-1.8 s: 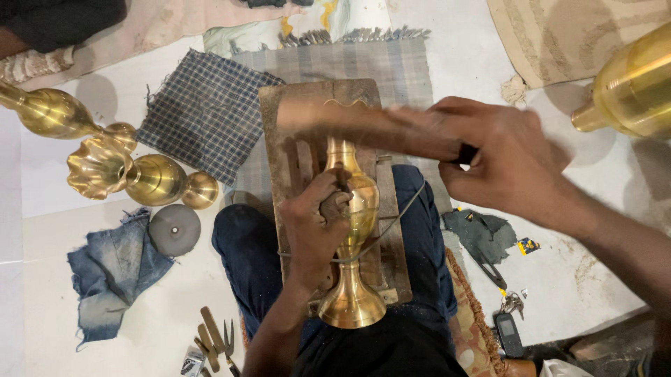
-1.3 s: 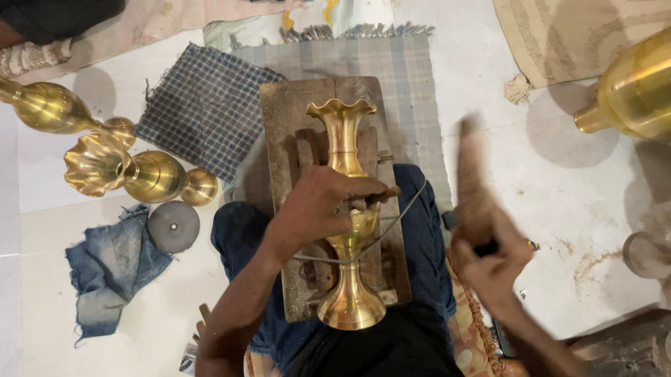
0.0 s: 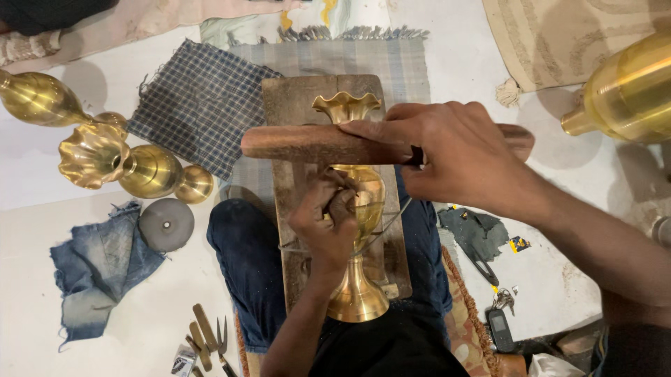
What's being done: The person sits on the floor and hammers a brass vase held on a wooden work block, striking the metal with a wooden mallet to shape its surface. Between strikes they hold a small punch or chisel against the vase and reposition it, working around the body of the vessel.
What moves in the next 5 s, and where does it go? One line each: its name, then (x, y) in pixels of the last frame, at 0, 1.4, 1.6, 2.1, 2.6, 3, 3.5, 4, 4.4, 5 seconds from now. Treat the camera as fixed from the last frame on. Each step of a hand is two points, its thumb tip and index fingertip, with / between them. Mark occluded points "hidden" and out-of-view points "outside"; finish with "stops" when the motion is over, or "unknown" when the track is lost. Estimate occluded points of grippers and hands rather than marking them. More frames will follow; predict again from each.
wooden mallet stick: (383, 145) (398, 148) (412, 153) (382, 337) (384, 337) (449, 264) (377, 187) (410, 169) (452, 217) (440, 266)
small metal chisel: (342, 181) (342, 187) (339, 189) (262, 236) (335, 197) (350, 198) (337, 217) (351, 202) (375, 208) (380, 227)
left hand: (344, 202)/(345, 181) (342, 204)/(344, 183) (338, 202)/(345, 192) (275, 238)/(262, 221) (340, 207)/(343, 190) (349, 205)/(347, 178) (331, 225)/(324, 196) (347, 229)/(349, 200) (357, 228)/(376, 199) (356, 231)/(399, 221)
right hand: (425, 165)/(350, 120) (423, 154)/(358, 114) (434, 175)/(373, 125) (394, 340)/(388, 304) (396, 322)/(387, 296) (412, 284)/(427, 255) (432, 224)/(399, 170) (454, 202)/(413, 157) (471, 256)/(464, 205) (446, 296)/(464, 263)

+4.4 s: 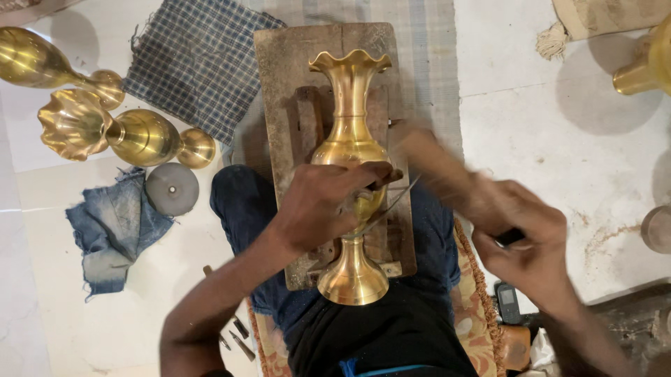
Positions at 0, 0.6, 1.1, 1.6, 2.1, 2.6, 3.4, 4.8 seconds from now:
wooden mallet stick: (467, 192) (450, 241) (436, 249) (473, 265) (471, 237) (450, 220) (483, 150) (446, 225)
small metal chisel: (382, 180) (385, 201) (394, 202) (396, 208) (389, 197) (364, 188) (329, 186) (406, 172)
left hand: (361, 201)/(383, 170) (360, 204)/(407, 195) (361, 187)/(414, 195) (373, 197)/(409, 205) (359, 202)/(395, 188) (368, 206)/(374, 173) (337, 187)/(324, 149) (378, 168)/(427, 162)
right hand: (483, 233)/(481, 180) (453, 270)/(475, 240) (426, 274)/(450, 238) (440, 263)/(459, 253) (462, 264)/(484, 228) (469, 258)/(478, 206) (476, 166)/(413, 120) (433, 260)/(453, 220)

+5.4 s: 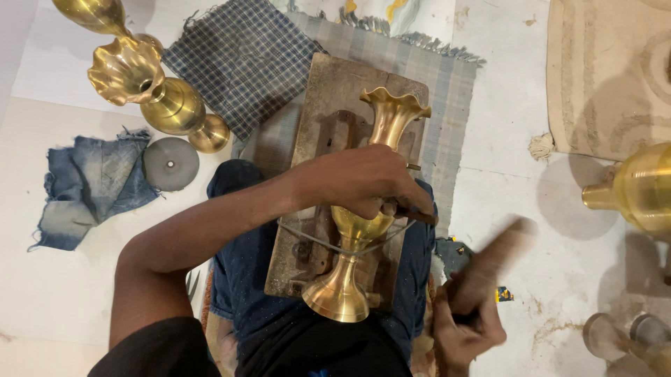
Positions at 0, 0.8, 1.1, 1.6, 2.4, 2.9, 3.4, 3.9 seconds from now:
wooden mallet stick: (482, 272) (477, 224) (478, 214) (493, 178) (438, 264) (492, 265) (485, 189) (461, 162)
small metal chisel: (413, 215) (394, 194) (395, 190) (388, 172) (422, 196) (417, 206) (396, 172) (381, 167)
left hand: (389, 204)/(430, 212) (373, 205)/(407, 187) (375, 207)/(406, 177) (369, 201)/(388, 154) (395, 191)/(438, 190) (394, 194)/(435, 204) (362, 192)/(400, 166) (367, 193)/(387, 150)
right hand: (440, 293)/(471, 265) (488, 259)/(499, 231) (495, 249)/(501, 192) (476, 215)/(493, 162) (425, 293)/(441, 258) (444, 278)/(466, 257) (488, 230)/(491, 174) (476, 189)/(448, 123)

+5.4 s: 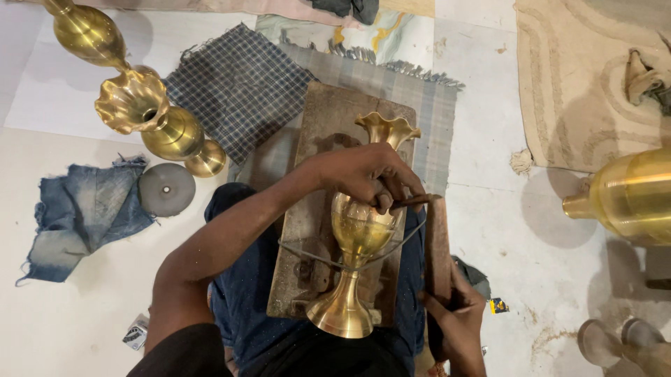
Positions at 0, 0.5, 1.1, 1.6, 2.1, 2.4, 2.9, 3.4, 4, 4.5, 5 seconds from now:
wooden mallet stick: (438, 270) (483, 288) (500, 210) (460, 153) (475, 181) (449, 167) (466, 187) (463, 179) (457, 178) (512, 201) (540, 194)
small metal chisel: (413, 201) (408, 220) (397, 188) (374, 182) (355, 202) (350, 189) (362, 217) (357, 219) (373, 233) (417, 226) (403, 215)
left hand: (385, 207)/(425, 200) (383, 214)/(419, 225) (376, 199)/(409, 180) (362, 202)/(375, 165) (355, 212)/(357, 185) (357, 203)/(357, 180) (363, 235)/(364, 205) (371, 236)/(368, 215) (371, 257)/(375, 221) (372, 249)/(415, 214) (375, 232)/(408, 206)
right hand: (424, 293)/(442, 256) (446, 297)/(469, 276) (479, 252)/(488, 208) (474, 200)/(447, 149) (482, 198)/(446, 165) (464, 203)/(441, 149) (478, 207)/(450, 180) (481, 209)/(432, 155) (496, 191)/(426, 160) (521, 246)/(500, 186) (547, 251)/(521, 208)

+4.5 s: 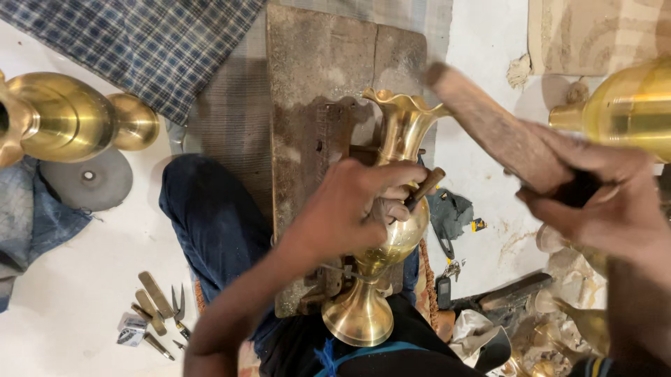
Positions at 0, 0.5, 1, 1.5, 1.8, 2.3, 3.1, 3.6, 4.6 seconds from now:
wooden mallet stick: (529, 155) (552, 136) (451, 98) (456, 85) (413, 269) (362, 315) (427, 237) (453, 233) (535, 282)
small metal chisel: (423, 190) (406, 178) (360, 163) (348, 150) (274, 188) (305, 173) (421, 154) (436, 195) (468, 240)
left hand: (374, 219)/(419, 175) (375, 198)/(412, 168) (367, 193)/(368, 165) (361, 168)/(359, 148) (292, 184)/(278, 163) (320, 190)/(317, 155) (386, 163)/(424, 155) (403, 196)/(436, 197) (430, 231)/(450, 249)
right hand: (529, 201)/(520, 142) (548, 197)/(529, 152) (497, 129)/(420, 86) (494, 116)/(423, 62) (429, 275)/(403, 249) (367, 287)/(365, 281) (404, 265)/(416, 240) (424, 259)/(443, 227) (464, 283)/(477, 269)

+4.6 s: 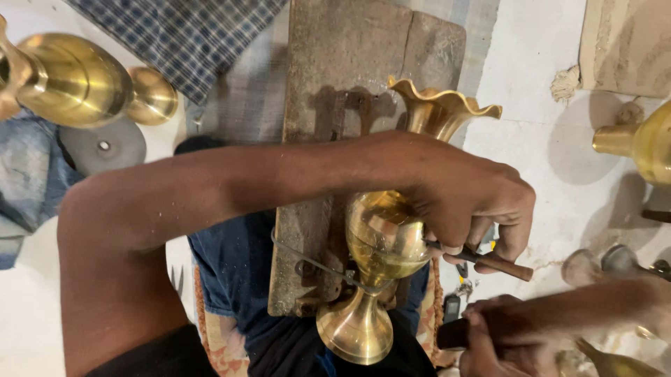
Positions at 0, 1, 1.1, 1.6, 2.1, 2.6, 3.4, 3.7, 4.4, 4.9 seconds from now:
wooden mallet stick: (556, 316) (527, 288) (567, 295) (551, 229) (477, 202) (558, 224) (484, 283) (475, 298) (556, 249) (580, 200)
small metal chisel: (486, 261) (488, 241) (484, 232) (463, 192) (450, 178) (447, 182) (460, 228) (452, 227) (448, 197) (434, 172)
left hand: (445, 245)/(464, 268) (437, 228)/(460, 244) (441, 223)/(459, 240) (421, 188)/(470, 191) (397, 178)/(452, 162) (407, 180)/(458, 175) (422, 194)/(446, 222) (423, 200)/(449, 230) (404, 185)/(450, 191) (395, 185)/(443, 158)
right hand: (475, 306)/(491, 293) (486, 300)/(503, 300) (488, 298)/(506, 300) (532, 252)/(559, 227) (465, 243)/(481, 188) (500, 261)/(526, 243) (465, 295)/(495, 286) (444, 292)/(474, 277) (507, 274)/(524, 262) (517, 239)/(544, 213)

